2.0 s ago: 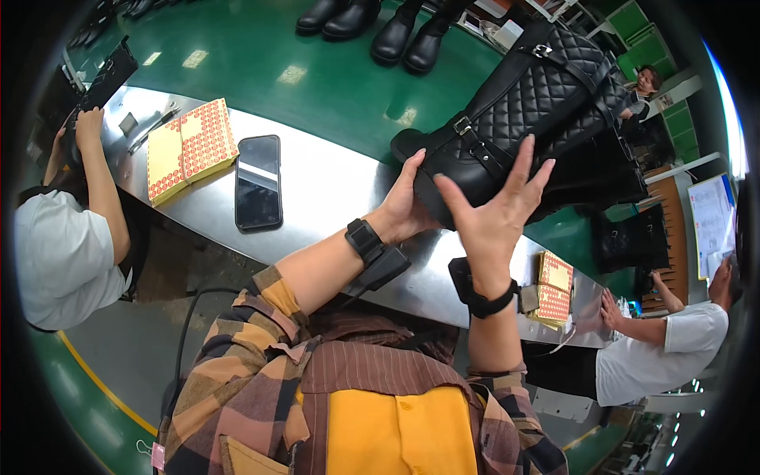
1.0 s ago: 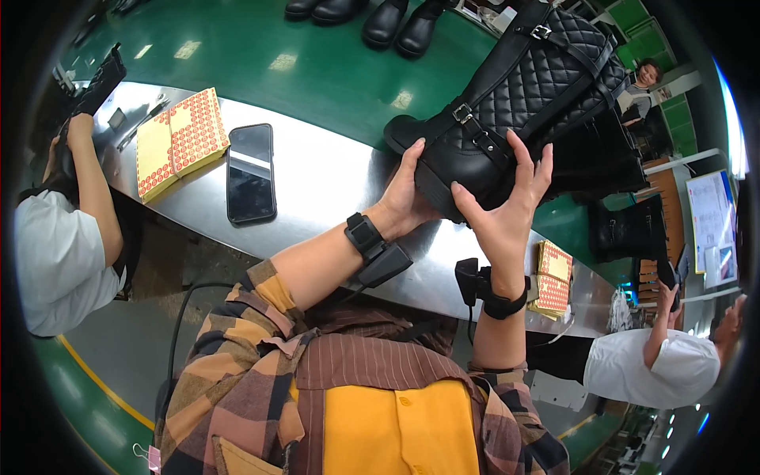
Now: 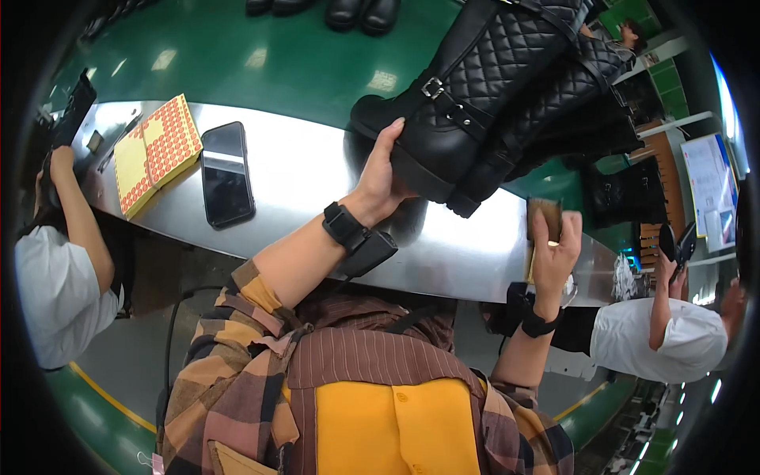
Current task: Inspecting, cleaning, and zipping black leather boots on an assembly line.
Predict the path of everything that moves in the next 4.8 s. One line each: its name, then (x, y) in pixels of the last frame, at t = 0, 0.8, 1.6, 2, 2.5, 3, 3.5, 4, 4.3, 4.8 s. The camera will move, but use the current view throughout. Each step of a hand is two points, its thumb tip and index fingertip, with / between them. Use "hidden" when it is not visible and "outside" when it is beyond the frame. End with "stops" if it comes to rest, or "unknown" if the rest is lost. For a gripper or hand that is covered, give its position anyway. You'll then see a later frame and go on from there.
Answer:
pair of black quilted boots: (499, 95) (497, 81) (490, 78) (492, 83) (492, 85) (487, 84) (490, 86) (488, 82) (485, 93) (483, 81)
small brown cleaning block: (545, 220) (444, 167) (439, 150) (452, 162) (443, 149) (526, 233) (430, 152) (445, 167) (512, 251) (515, 251)
left hand: (397, 117)/(435, 133) (393, 116)/(437, 129) (397, 114)/(429, 129) (398, 113)/(422, 126) (401, 116)/(425, 128) (396, 113)/(401, 122) (389, 116)/(425, 124) (387, 114)/(423, 121) (393, 120)/(407, 126) (385, 116)/(400, 119)
right hand: (536, 218)/(545, 217) (444, 167)/(458, 164) (443, 144)/(457, 138) (449, 166)/(463, 160) (438, 152)/(453, 140) (518, 242)/(530, 240) (428, 163)/(450, 163) (441, 171)/(461, 174) (507, 251)/(520, 251) (469, 142)/(483, 124)

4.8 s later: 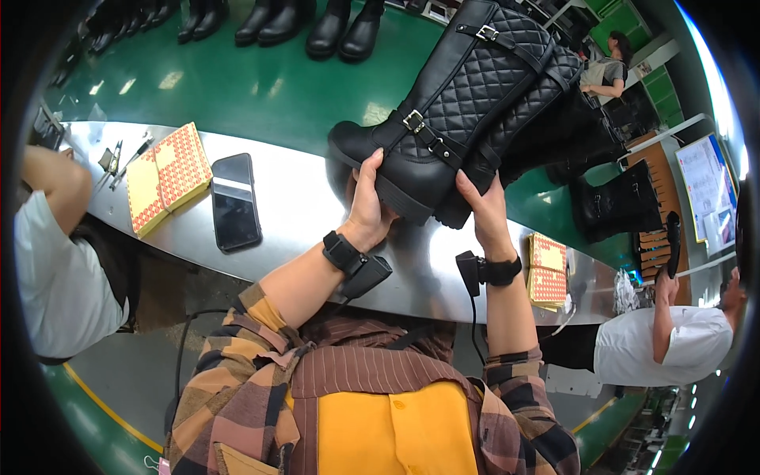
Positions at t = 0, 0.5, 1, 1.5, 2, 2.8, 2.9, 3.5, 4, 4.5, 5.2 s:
pair of black quilted boots: (469, 113) (409, 118) (498, 227) (503, 192) (469, 193) (552, 246) (576, 268) (597, 300) (530, 86) (475, 59) (464, 47)
pair of black quilted boots: (558, 137) (558, 137) (558, 137) (558, 137) (558, 137) (558, 137) (558, 137) (472, 68) (336, 44) (305, 44) (239, 29)
left hand: (379, 150)/(394, 152) (317, 186)/(367, 178) (395, 242)/(425, 255) (434, 261)/(427, 137) (444, 230)/(421, 159) (452, 163)/(447, 147) (477, 188)/(469, 155) (446, 92)/(433, 91) (332, 74)/(318, 72) (327, 81)/(297, 67) (316, 122)/(288, 104)
right hand: (457, 171)/(472, 153) (395, 303)/(447, 236) (467, 270)/(471, 232) (479, 261)/(497, 231) (558, 297)/(624, 271) (644, 283)/(657, 277) (665, 304)/(677, 298) (662, 335)/(673, 325) (594, 35)/(615, 57) (504, 33)/(523, 21) (495, 286)/(496, 270)

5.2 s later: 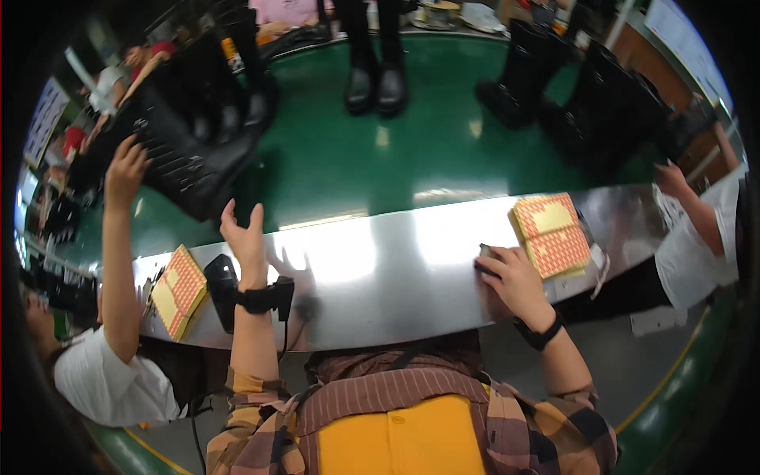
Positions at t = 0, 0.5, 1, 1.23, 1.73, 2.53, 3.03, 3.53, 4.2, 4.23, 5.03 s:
small brown cleaning block: (487, 258) (544, 235) (552, 243) stops
pair of black quilted boots: (178, 154) (92, 271) stops
black quilted boot: (517, 74) (517, 74) (517, 74) (517, 74) (514, 73) (489, 82) (400, 169) (396, 164) (339, 207) (337, 207) (304, 176)
black quilted boot: (537, 74) (537, 74) (537, 74) (537, 74) (536, 74) (521, 101) (469, 235) (469, 235) (492, 210) (493, 208) (451, 154)
left hand: (256, 206)/(233, 201) (333, 250)/(339, 248) (354, 233)/(361, 231) (348, 229)/(359, 226) (335, 229)/(351, 226) (394, 243)/(364, 196) (407, 253)/(376, 200) (393, 248)/(373, 207) (368, 282)/(335, 233) (367, 285)/(333, 235) (326, 187)/(348, 177)
right hand: (490, 278)/(484, 262) (538, 244)/(549, 225) (545, 226)/(552, 214) (555, 130)/(559, 107) (534, 39)/(547, 30) (524, 26)/(557, 35) (549, 348)/(635, 243) unknown

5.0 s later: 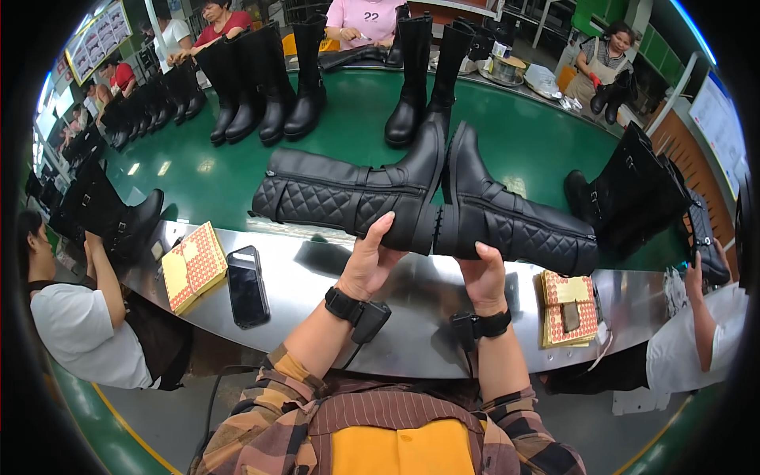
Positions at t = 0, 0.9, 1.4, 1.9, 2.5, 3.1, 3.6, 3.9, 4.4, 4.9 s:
black quilted boot: (362, 196) (355, 205) (345, 201) (440, 256) (452, 289) (388, 154) (402, 160) (401, 157) (399, 153) (375, 175)
black quilted boot: (505, 214) (502, 229) (506, 231) (510, 280) (544, 322) (466, 157) (470, 162) (476, 159) (482, 154) (451, 170)
left hand: (388, 215)/(408, 210) (377, 227)/(397, 223) (380, 229)/(400, 224) (386, 231)/(382, 203) (377, 220)/(414, 227) (357, 213)/(386, 208) (365, 216)/(388, 213) (367, 217)/(380, 209) (367, 218)/(374, 207) (358, 223)/(398, 222)
right hand: (479, 248)/(462, 225) (467, 256)/(448, 247) (457, 260)/(451, 245) (447, 271)/(443, 250) (480, 247)/(453, 234) (489, 235)/(467, 225) (491, 234)/(471, 224) (490, 236)/(474, 227) (492, 238)/(481, 226) (489, 251)/(458, 246)

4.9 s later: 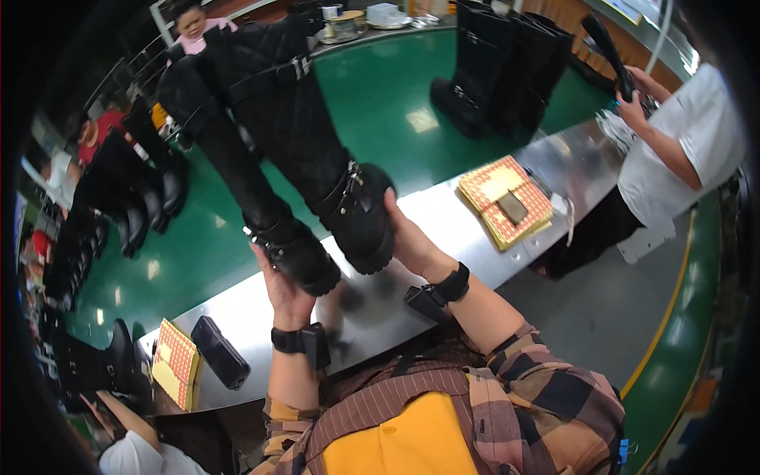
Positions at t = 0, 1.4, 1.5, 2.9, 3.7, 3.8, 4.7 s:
black quilted boot: (249, 196) (313, 216) (306, 215) (309, 219) (351, 206) (356, 206) (368, 249)
black quilted boot: (311, 148) (376, 224) (373, 222) (379, 219) (416, 224) (418, 220) (402, 254)
small red sticker: hidden hidden hidden (514, 160) (299, 130) (304, 120) hidden
left hand: (256, 246)/(289, 224) (314, 263)/(350, 249) (312, 264)/(350, 250) (310, 267)/(345, 255) (326, 253)/(361, 237) (326, 254)/(360, 239) (330, 257)/(370, 248)
right hand: (386, 198)/(358, 210) (518, 168)/(520, 170) (525, 163)/(527, 165) (515, 165)/(516, 165) (347, 123)/(300, 122) (354, 116)/(300, 111) (439, 269)/(395, 202)

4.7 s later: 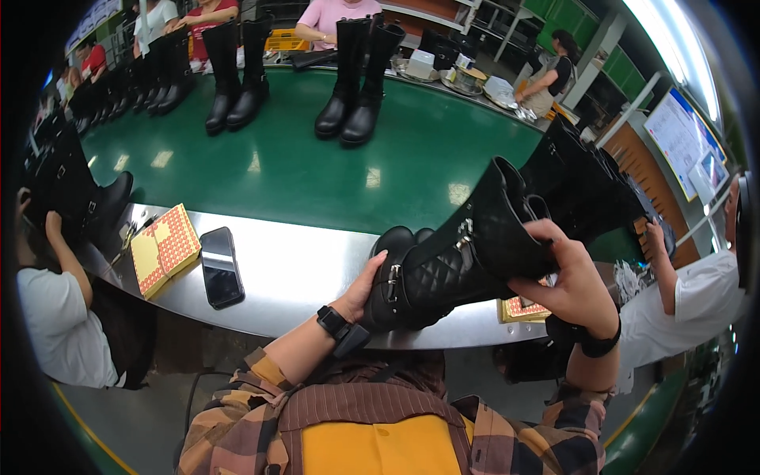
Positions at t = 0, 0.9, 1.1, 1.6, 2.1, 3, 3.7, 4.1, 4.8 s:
black quilted boot: (451, 255) (412, 93) stops
black quilted boot: (505, 261) (423, 93) (433, 90) (448, 92) stops
black quilted boot: (552, 160) (552, 160) (552, 160) (552, 160) (534, 167) (533, 165) (460, 232) (467, 237) (470, 242)
black quilted boot: (566, 195) (566, 195) (566, 195) (566, 195) (555, 192) (558, 188) (569, 262) stops
left hand: (386, 250)/(417, 263) (384, 267)/(401, 268) (382, 268)/(399, 270) (380, 265)/(392, 267) (383, 269)/(393, 269) (424, 294)/(415, 256) (433, 313)/(421, 235) (429, 316)/(424, 236) (426, 318)/(424, 236)
right hand: (510, 286)/(514, 230) (442, 95)/(449, 63) (453, 87)/(459, 53) (564, 145)/(588, 135) (559, 157)/(563, 143) (568, 157)/(585, 158) (512, 158)/(514, 127) (493, 152)/(518, 162) (506, 179)/(501, 162)

